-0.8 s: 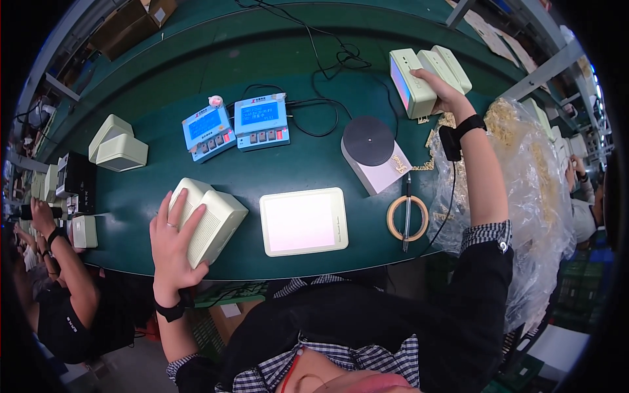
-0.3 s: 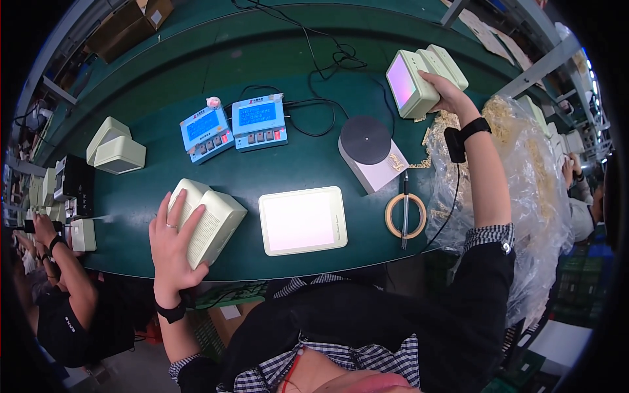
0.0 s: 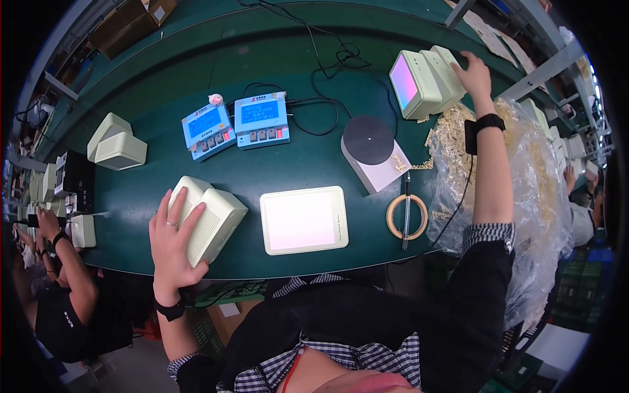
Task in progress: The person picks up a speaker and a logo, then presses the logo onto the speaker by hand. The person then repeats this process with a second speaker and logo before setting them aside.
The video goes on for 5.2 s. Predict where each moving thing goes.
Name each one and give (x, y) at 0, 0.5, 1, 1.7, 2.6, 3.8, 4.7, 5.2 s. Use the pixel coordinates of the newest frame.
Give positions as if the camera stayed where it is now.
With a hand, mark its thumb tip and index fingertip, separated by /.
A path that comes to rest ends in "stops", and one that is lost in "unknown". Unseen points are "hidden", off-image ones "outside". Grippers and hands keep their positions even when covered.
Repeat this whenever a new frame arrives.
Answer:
pair of pale green speakers with perforated grilles: (206, 218) (206, 217) (207, 217) (215, 212) (225, 207) (221, 209) stops
left hand: (203, 259)/(203, 207) (203, 259)/(202, 207) (208, 256)/(200, 203) (218, 250)/(210, 179) (231, 246)/(214, 179) (230, 243)/(214, 183) unknown
right hand: (454, 60)/(459, 56) (450, 65)/(453, 64) (454, 64)/(459, 67) (455, 63)/(460, 64) (456, 66)/(461, 67) (439, 149)/(441, 149) (401, 137)/(417, 118) (366, 163)/(394, 115)

